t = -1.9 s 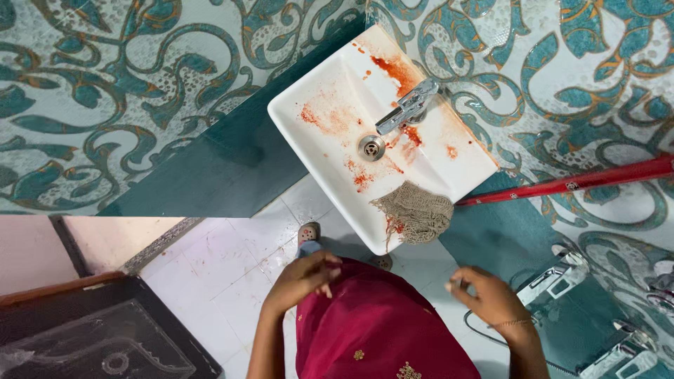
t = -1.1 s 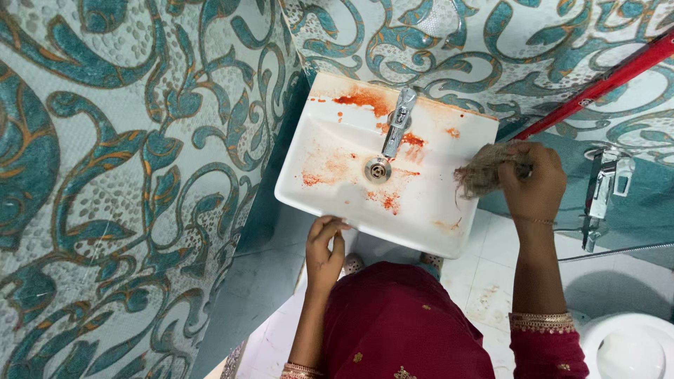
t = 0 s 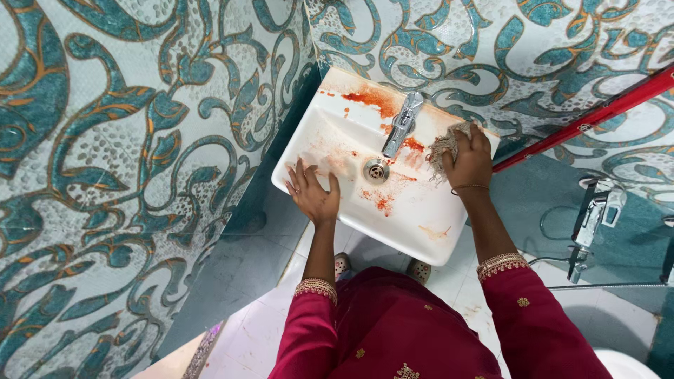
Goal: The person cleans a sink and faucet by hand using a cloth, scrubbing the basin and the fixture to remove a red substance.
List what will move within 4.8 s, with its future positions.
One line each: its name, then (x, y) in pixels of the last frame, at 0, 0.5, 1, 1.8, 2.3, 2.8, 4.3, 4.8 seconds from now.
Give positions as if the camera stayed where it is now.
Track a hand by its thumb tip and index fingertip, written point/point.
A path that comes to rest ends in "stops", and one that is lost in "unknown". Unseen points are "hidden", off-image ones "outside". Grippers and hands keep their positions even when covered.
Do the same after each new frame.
gray-brown cleaning cloth: (451, 147) (445, 143) (414, 142) (424, 121) (474, 150) (418, 141) (456, 152) (420, 123)
right hand: (447, 152)/(458, 131) (444, 147)/(446, 127) (410, 147)/(412, 129) (427, 126)/(422, 109) (471, 159)/(471, 138) (414, 152)/(409, 134) (455, 158)/(449, 138) (426, 132)/(418, 115)

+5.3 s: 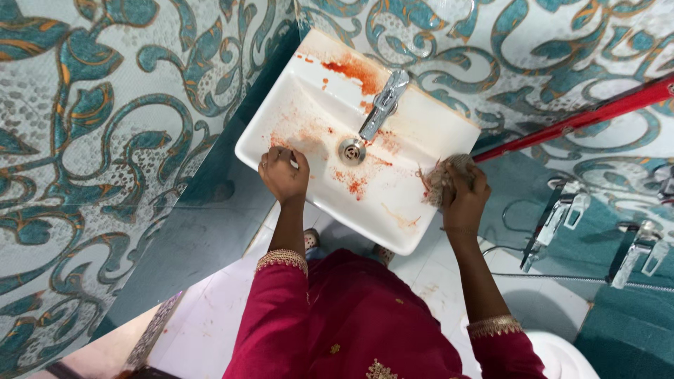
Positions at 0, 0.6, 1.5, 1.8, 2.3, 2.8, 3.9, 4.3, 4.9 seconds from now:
gray-brown cleaning cloth: (448, 177) (389, 200) (352, 179) (341, 194) (389, 198) (376, 190) (364, 190) (353, 161) (352, 159)
left hand: (295, 153)/(294, 162) (295, 154)/(294, 164) (293, 155)/(293, 160) (291, 153)/(292, 157) (295, 149)/(294, 155) (396, 111)/(380, 89) (405, 103)/(388, 111) (313, 151)/(301, 139) (305, 153)/(297, 155)
right hand: (449, 187)/(450, 168) (385, 210)/(384, 205) (357, 188)/(346, 173) (349, 195)/(334, 182) (399, 190)/(389, 186) (389, 192)/(378, 191) (365, 182)/(357, 183) (359, 158)/(353, 159) (358, 153)/(353, 154)

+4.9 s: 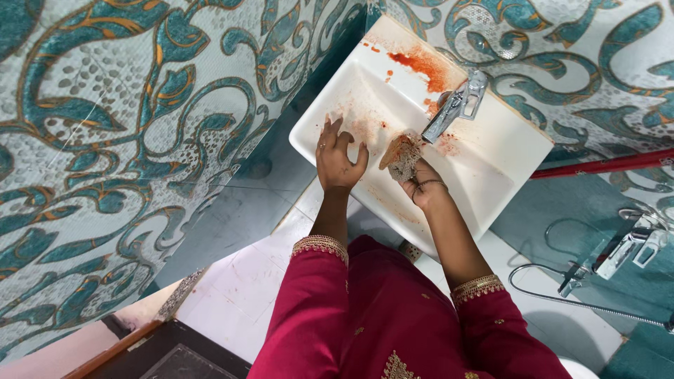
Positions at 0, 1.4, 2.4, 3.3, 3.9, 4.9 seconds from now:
gray-brown cleaning cloth: (401, 156) (411, 150) (368, 118) (363, 101) (373, 104) (352, 157)
left hand: (360, 145)/(351, 145) (359, 141)/(348, 148) (356, 142)/(347, 139) (354, 139)/(339, 122) (315, 137)/(285, 128) (309, 137)/(283, 127)
right hand: (409, 150)/(404, 151) (426, 149)/(416, 145) (361, 131)/(365, 112) (362, 121)/(366, 96) (375, 128)/(372, 106) (367, 173)/(353, 153)

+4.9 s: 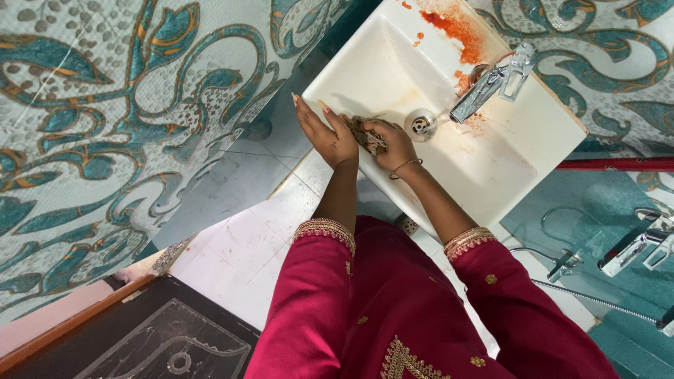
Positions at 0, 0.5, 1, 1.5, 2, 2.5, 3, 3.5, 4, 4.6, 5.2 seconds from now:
gray-brown cleaning cloth: (365, 134) (435, 202) (384, 162) (471, 187) (395, 108) (443, 128) (330, 91) (420, 10) (447, 8) (467, 28) (455, 63)
right hand: (381, 151)/(367, 129) (450, 212)/(428, 197) (404, 175)/(386, 164) (482, 200)/(475, 188) (401, 135)/(394, 118) (436, 146)/(433, 136) (336, 110)/(327, 87) (415, 32)/(423, 14) (436, 23)/(447, 8) (456, 48)/(465, 34) (433, 64)/(452, 47)

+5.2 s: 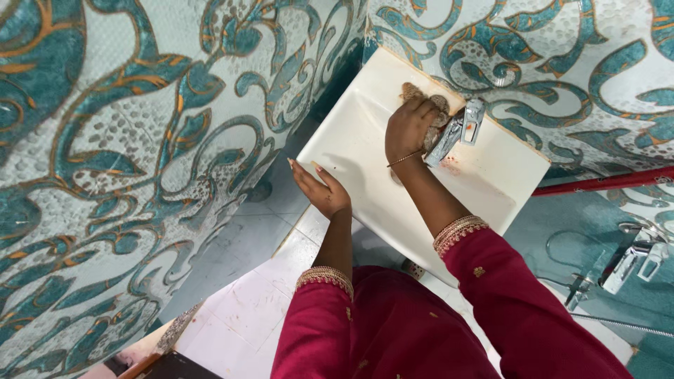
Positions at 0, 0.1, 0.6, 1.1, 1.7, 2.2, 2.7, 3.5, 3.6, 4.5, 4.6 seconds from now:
gray-brown cleaning cloth: (427, 111) (414, 100) (411, 87) (433, 98) (483, 129) (512, 159) (486, 147) (406, 170) (404, 167) (417, 177) (417, 177)
left hand: (316, 166)/(290, 158) (317, 166)/(290, 158) (320, 168)/(294, 160) (319, 167)/(292, 160) (323, 165)/(296, 157) (317, 167)/(292, 160) (318, 166)/(293, 158) (315, 165)/(289, 158) (314, 165)/(288, 157) (334, 161)/(308, 155) (330, 162)/(305, 155)
right hand: (408, 113)/(421, 98) (396, 107)/(407, 90) (417, 101)/(404, 80) (443, 99)/(465, 98) (489, 122)/(485, 124) (496, 184)/(506, 164) (468, 178)/(467, 153) (403, 195)/(395, 177) (393, 190)/(386, 174) (443, 156)/(444, 155) (445, 158)/(445, 160)

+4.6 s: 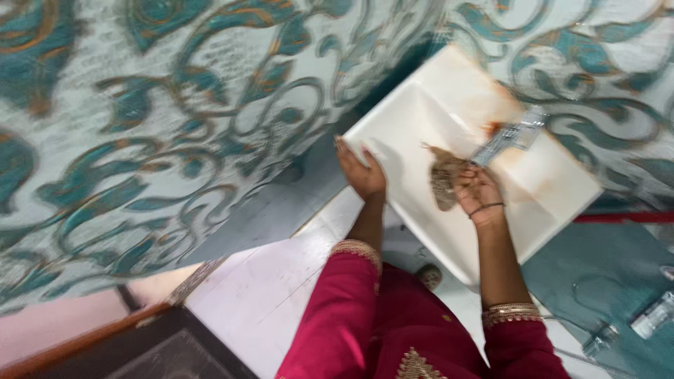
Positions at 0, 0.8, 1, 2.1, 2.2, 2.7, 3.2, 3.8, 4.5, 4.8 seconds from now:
gray-brown cleaning cloth: (445, 178) (445, 178) (445, 178) (445, 178) (443, 170) (437, 156) (434, 148) (378, 165) (501, 245) (485, 262)
left hand: (362, 147)/(338, 136) (358, 145)/(332, 133) (357, 146)/(332, 133) (359, 145)/(333, 133) (358, 145)/(333, 133) (355, 142)/(329, 130) (353, 140)/(327, 130) (347, 145)/(330, 129) (352, 144)/(330, 129) (353, 143)/(329, 129)
right hand: (477, 164)/(477, 166) (506, 163)/(490, 157) (473, 157)/(461, 153) (447, 194)/(458, 169) (423, 188)/(438, 160) (431, 188)/(432, 167) (426, 177)/(429, 155) (390, 184)/(372, 158) (491, 258)/(491, 246) (467, 271)/(477, 261)

